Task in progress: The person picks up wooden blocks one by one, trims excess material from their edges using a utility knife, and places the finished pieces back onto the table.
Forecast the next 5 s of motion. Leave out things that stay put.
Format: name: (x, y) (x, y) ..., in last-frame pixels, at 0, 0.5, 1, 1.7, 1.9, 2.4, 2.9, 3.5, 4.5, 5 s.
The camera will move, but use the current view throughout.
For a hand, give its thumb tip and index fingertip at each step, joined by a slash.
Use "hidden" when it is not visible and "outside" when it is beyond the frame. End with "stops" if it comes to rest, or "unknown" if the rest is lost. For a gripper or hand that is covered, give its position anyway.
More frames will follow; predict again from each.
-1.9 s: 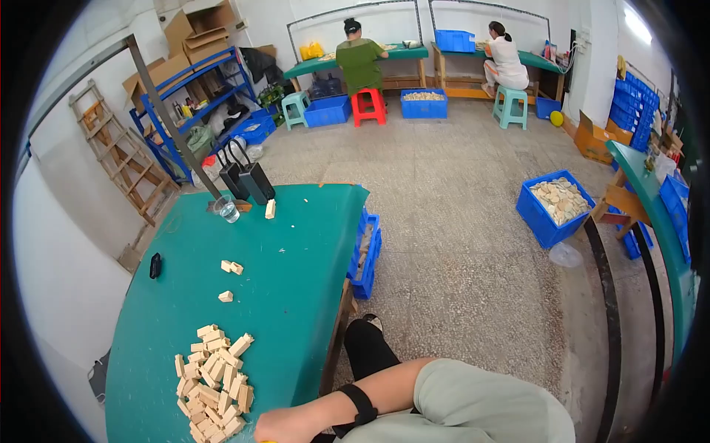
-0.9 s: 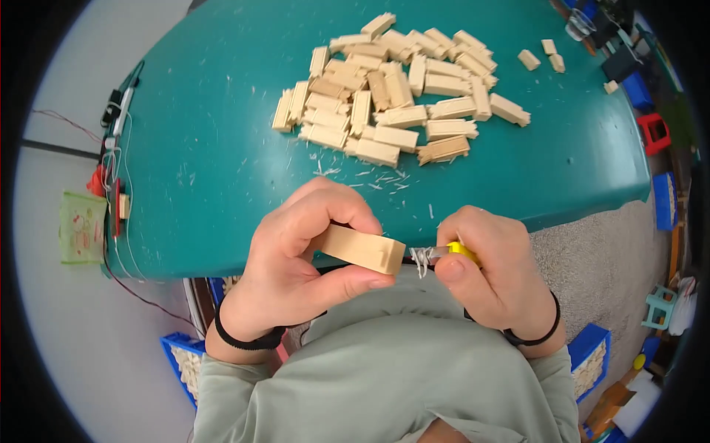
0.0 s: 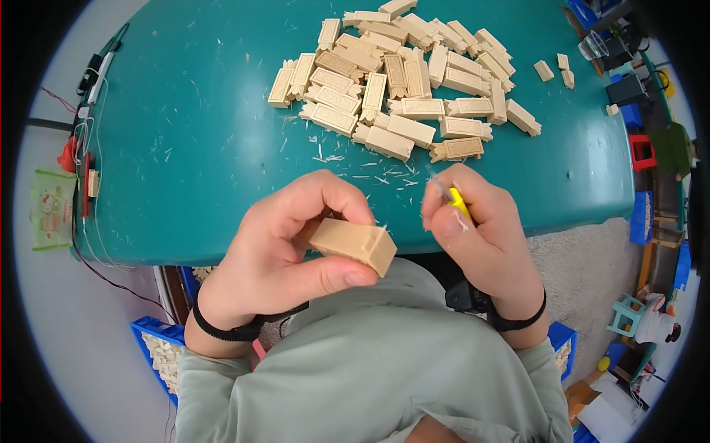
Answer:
yellow utility knife: (456, 200) (446, 235) (451, 203) (454, 201) (454, 203) (452, 205) (480, 196) (421, 230) (413, 224) (413, 213)
carved tan wooden block: (353, 244) (332, 251) (351, 196) (384, 197) (381, 197) (352, 179) (367, 188) (382, 165) (361, 151) (349, 151)
left hand: (379, 298)/(357, 224) (362, 272)/(362, 230) (364, 217)/(374, 167) (377, 229)/(379, 143) (376, 228)/(384, 146) (384, 221)/(350, 145) (346, 212)/(354, 174) (357, 230)/(351, 201) (351, 222)/(346, 195) (345, 221)/(337, 198)
right hand: (417, 217)/(434, 216) (401, 245)/(381, 225) (409, 226)/(418, 206) (405, 213)/(406, 196) (403, 217)/(406, 201) (398, 235)/(399, 177) (448, 190)/(424, 153) (384, 256)/(410, 226) (367, 244)/(408, 222) (367, 232)/(410, 215)

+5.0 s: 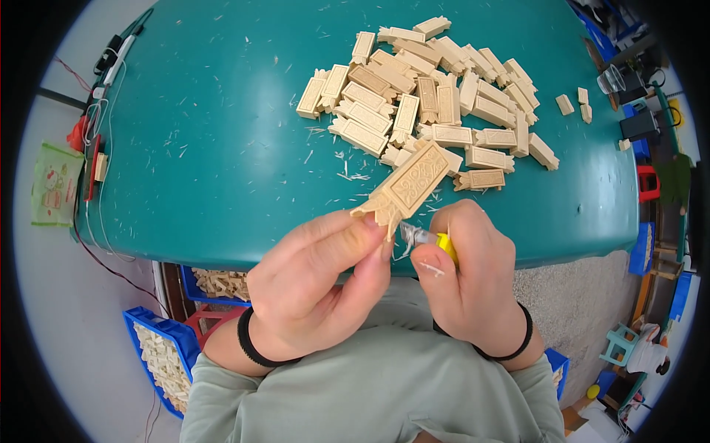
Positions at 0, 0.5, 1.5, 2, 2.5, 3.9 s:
yellow utility knife: (443, 241) (438, 245) (483, 266) (468, 266) (457, 253) (476, 242)
carved tan wooden block: (410, 185) (403, 194) (413, 264) (399, 263) (361, 248) (232, 165)
carved pale wooden block: (401, 158) (401, 158) (401, 158) (401, 158) (401, 158) (418, 237)
left hand: (376, 244)/(377, 223) (374, 249)/(370, 229) (390, 260)/(394, 240) (376, 264)/(394, 249) (352, 230)/(354, 220) (391, 256)/(403, 219)
right hand: (398, 257)/(438, 242) (394, 262)/(432, 248) (436, 268)/(437, 236) (424, 268)/(426, 248) (424, 262)/(430, 245) (421, 258)/(433, 216)

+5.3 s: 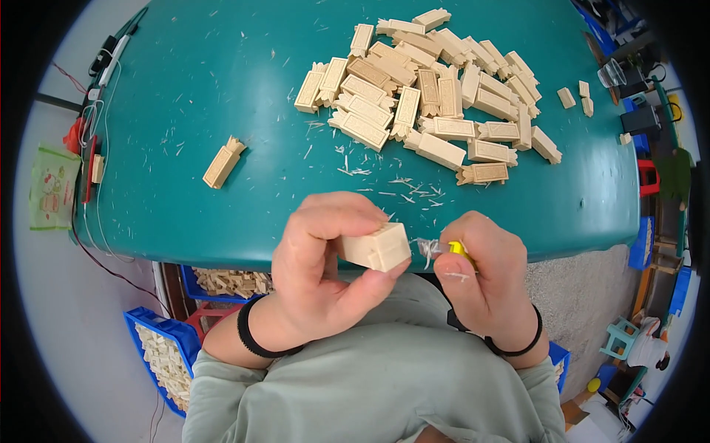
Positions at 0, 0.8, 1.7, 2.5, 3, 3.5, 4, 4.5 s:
yellow utility knife: (456, 248) (450, 262) (464, 267) (464, 243) (448, 257) (449, 256) (456, 239) (449, 248)
carved pale wooden block: (374, 246) (378, 249) (395, 264) (401, 252) (380, 251) (381, 256) (383, 245) (391, 247)
left hand: (400, 272)/(373, 229) (399, 269)/(376, 224) (407, 293)/(400, 244) (413, 293)/(414, 232) (401, 278)/(395, 228) (399, 282)/(385, 233) (385, 272)/(393, 218) (391, 261)/(392, 234)
right hand: (418, 269)/(446, 255) (415, 282)/(446, 270) (428, 286)/(458, 266) (425, 264)/(446, 254) (422, 278)/(442, 263) (412, 278)/(449, 256) (434, 255)/(454, 256) (419, 263)/(446, 262)

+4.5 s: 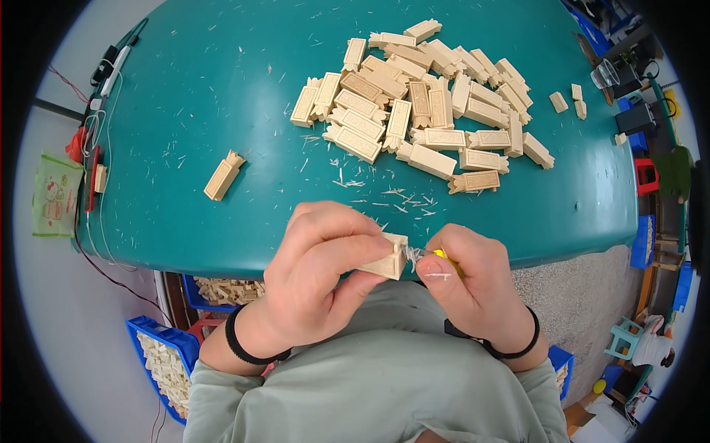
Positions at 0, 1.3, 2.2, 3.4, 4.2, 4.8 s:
yellow utility knife: (439, 256) (468, 244) (461, 242) (429, 257) (438, 244) (465, 227)
carved pale wooden block: (380, 256) (377, 261) (395, 247) (403, 203) (383, 196) (244, 187)
left hand: (383, 270)/(382, 243) (383, 278)/(380, 241) (385, 274)/(382, 186) (364, 246)/(368, 236) (353, 228)/(346, 215) (330, 173)/(345, 150)
right hand: (409, 270)/(438, 269) (421, 257)/(423, 238) (412, 253)/(423, 234) (397, 278)/(419, 265) (411, 263)/(425, 249) (451, 240)/(449, 241)

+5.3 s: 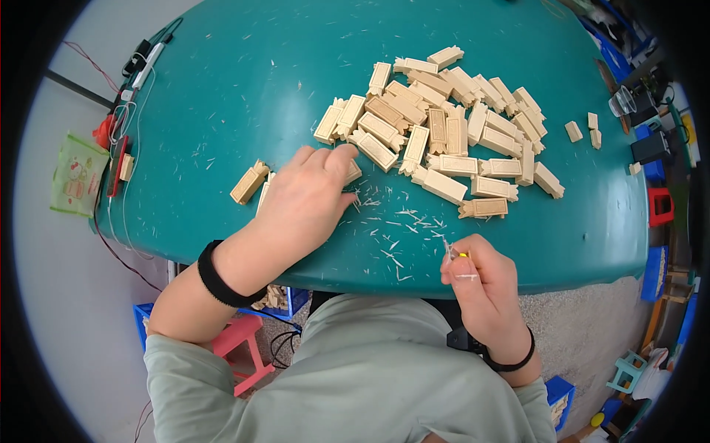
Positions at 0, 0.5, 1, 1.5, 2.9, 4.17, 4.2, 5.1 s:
yellow utility knife: (461, 255) (432, 279) (433, 290) (430, 284) (444, 273) (444, 279) (442, 279) (469, 279)
carved pale wooden block: (347, 172) (353, 270) (363, 262) (360, 261) (367, 274) (374, 277) (374, 279) (379, 281)
left hand: (345, 196)/(355, 169) (362, 290)/(368, 230) (383, 282)/(372, 236) (383, 282)/(359, 241) (397, 301)/(386, 236) (382, 300)/(390, 254) (382, 298)/(387, 255) (393, 300)/(388, 260)
right hand: (448, 265)/(449, 267) (410, 291)/(421, 286) (405, 305)/(423, 295) (401, 300)/(422, 290) (424, 286)/(437, 282) (423, 293)/(438, 294) (422, 293)/(437, 294) (423, 287)/(429, 266)

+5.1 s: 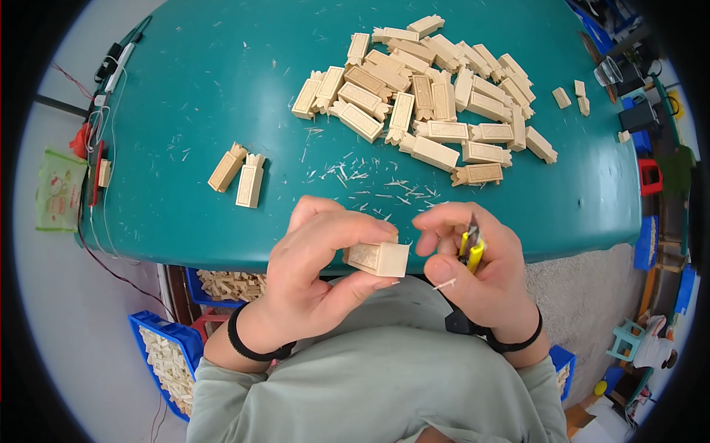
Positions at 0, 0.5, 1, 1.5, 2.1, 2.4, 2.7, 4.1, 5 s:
yellow utility knife: (473, 248) (466, 245) (471, 244) (444, 246) (436, 257) (441, 246) (455, 235) (485, 253) (466, 252)
carved pale wooden block: (376, 258) (375, 225) (401, 250) (401, 206) (407, 198) (406, 198) (368, 207) (285, 181) (285, 181)
carved pale wooden block: (306, 95) (306, 95) (306, 95) (306, 95) (306, 95) (306, 95) (306, 95) (436, 251) (424, 214)
left hand: (392, 279)/(383, 235) (364, 239)/(337, 192) (391, 277)/(403, 198) (377, 240)/(370, 212) (368, 238)/(385, 225) (369, 244)/(378, 232) (344, 215)/(335, 196) (417, 299)/(428, 212) (409, 244)/(408, 190)
right hand: (423, 261)/(427, 238) (418, 262)/(432, 245) (418, 254)/(428, 235) (418, 264)/(432, 246) (406, 278)/(428, 265) (410, 264)/(434, 252) (428, 256)/(437, 247) (429, 275)/(443, 225) (422, 259)/(430, 207)

